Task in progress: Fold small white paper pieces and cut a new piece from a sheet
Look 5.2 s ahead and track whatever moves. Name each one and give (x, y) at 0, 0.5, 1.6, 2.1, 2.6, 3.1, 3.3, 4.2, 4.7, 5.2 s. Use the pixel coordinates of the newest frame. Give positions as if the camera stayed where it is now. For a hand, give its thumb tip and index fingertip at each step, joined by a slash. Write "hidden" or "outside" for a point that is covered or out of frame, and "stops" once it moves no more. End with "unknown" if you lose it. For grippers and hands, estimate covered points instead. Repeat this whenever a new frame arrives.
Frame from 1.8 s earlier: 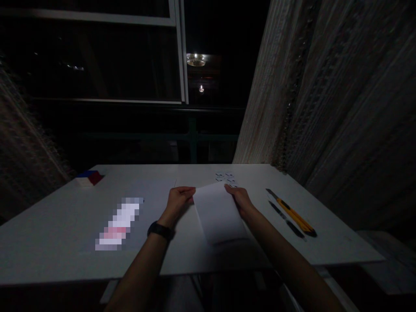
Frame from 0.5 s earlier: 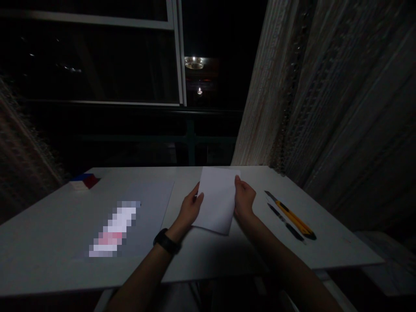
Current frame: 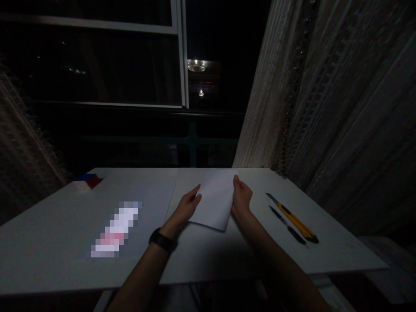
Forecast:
white paper sheet: (214, 200) (209, 194) (208, 197) (210, 199) (208, 197) (208, 197) (209, 199) (206, 194) stops
left hand: (203, 195)/(201, 185) (194, 190)/(191, 180) (193, 190)/(193, 181) (194, 191)/(194, 183) (192, 190)/(192, 182) (192, 190)/(192, 182) (193, 191)/(193, 182) (189, 188)/(187, 180) stops
right hand: (237, 176)/(231, 184) (228, 181)/(223, 188) (229, 181)/(230, 186) (233, 180)/(234, 183) (229, 181)/(230, 187) (228, 182)/(231, 187) (231, 181)/(235, 186) (220, 187)/(223, 192) (218, 188)/(219, 197) (217, 189)/(218, 197)

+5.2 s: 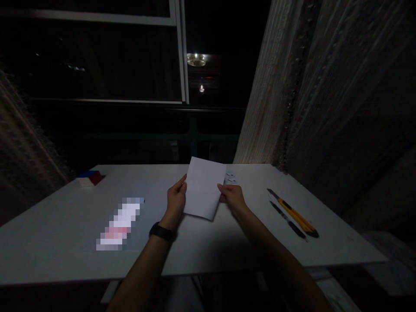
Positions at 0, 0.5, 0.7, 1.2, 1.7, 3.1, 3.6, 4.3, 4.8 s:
white paper sheet: (205, 188) (205, 188) (204, 188) (205, 189) (204, 185) (200, 182) stops
right hand: (218, 184)/(219, 192) (217, 186)/(219, 193) (218, 185)/(219, 193) (217, 187)/(220, 194) (218, 185)/(220, 194) (214, 189)/(216, 197) (213, 190)/(216, 199) (212, 193)/(217, 204) (212, 194)/(217, 204)

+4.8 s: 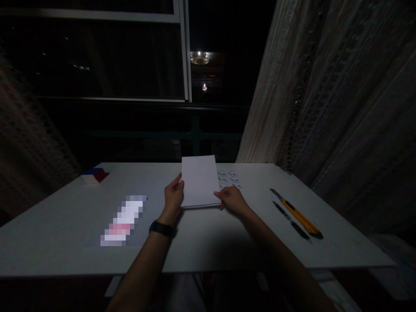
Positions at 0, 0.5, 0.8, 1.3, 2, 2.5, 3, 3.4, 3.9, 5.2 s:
white paper sheet: (200, 181) (199, 181) (198, 181) (197, 181) (196, 177) (203, 181) (206, 183) (203, 184) (202, 188) (223, 215)
left hand: (185, 182)/(180, 174) (184, 182)/(180, 174) (183, 182)/(179, 174) (181, 181)/(177, 174) (179, 180)/(175, 173) (187, 180)/(183, 173) (191, 182)/(194, 181) (186, 179)/(185, 172) (186, 179)/(185, 174) (215, 192)/(215, 191)
right hand: (214, 193)/(218, 203) (213, 194)/(220, 204) (213, 193)/(220, 206) (213, 193)/(221, 207) (213, 192)/(219, 202) (219, 184)/(220, 192) (222, 182)/(223, 188) (217, 188)/(218, 193) (222, 183)/(219, 180) (222, 190)/(220, 193)

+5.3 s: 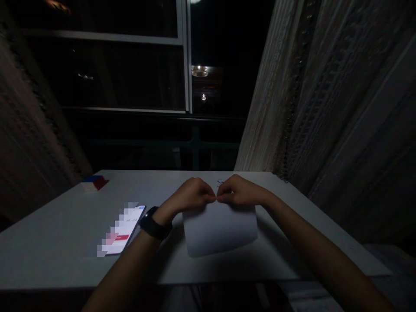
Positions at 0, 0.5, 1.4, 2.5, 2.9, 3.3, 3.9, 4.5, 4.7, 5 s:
white paper sheet: (220, 226) (212, 229) (227, 248) (221, 244) (222, 241) (229, 238) (225, 237) (223, 241) (221, 245) (224, 243)
left hand: (216, 200)/(215, 201) (209, 203)/(209, 207) (201, 218)/(205, 222) (210, 214)/(207, 219) (210, 210)/(208, 216) (204, 213)/(204, 219) (215, 206)/(213, 207) (204, 212)/(202, 216) (207, 218)/(205, 223) (203, 225)/(201, 230)
right hand: (220, 200)/(219, 203) (241, 205)/(240, 208) (230, 219)/(234, 222) (245, 212)/(249, 218) (238, 198)/(232, 203) (237, 199)/(239, 205) (230, 194)/(231, 200) (234, 207)/(235, 206) (228, 206)/(228, 204) (230, 204)/(231, 206)

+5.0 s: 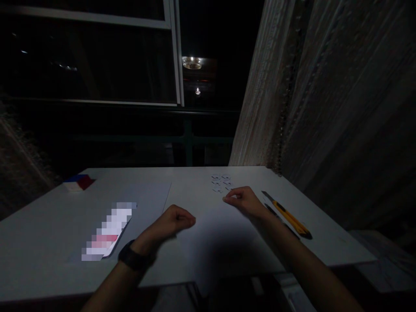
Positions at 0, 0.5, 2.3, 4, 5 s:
white paper sheet: (218, 240) (218, 248) (210, 240) (210, 234) (213, 225)
yellow utility knife: (289, 217) (289, 217) hidden (243, 235) (247, 223)
left hand: (197, 222)/(195, 228) (201, 213)/(201, 215) (200, 254)/(197, 233) (208, 246)/(214, 239) (216, 215)/(213, 203)

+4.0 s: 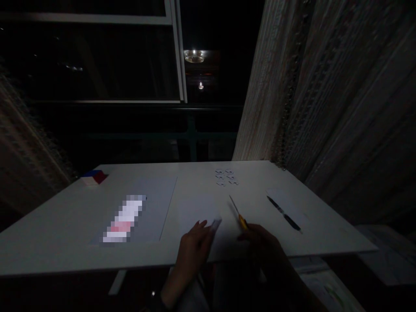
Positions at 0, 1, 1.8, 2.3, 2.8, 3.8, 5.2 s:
white paper sheet: (213, 224) (215, 214) stops
yellow utility knife: (243, 223) (249, 213) (252, 218) (252, 218) (254, 221) (253, 226) (241, 231)
left hand: (212, 234)/(217, 228) (219, 206)/(217, 196) (227, 211)/(228, 199) (230, 215)/(230, 200) unknown
right hand: (247, 232)/(239, 230) (247, 216)/(242, 211) (243, 221)/(238, 216) (242, 222)/(237, 217) (245, 224)/(240, 219) (250, 226)/(245, 221) (239, 233)/(238, 231)

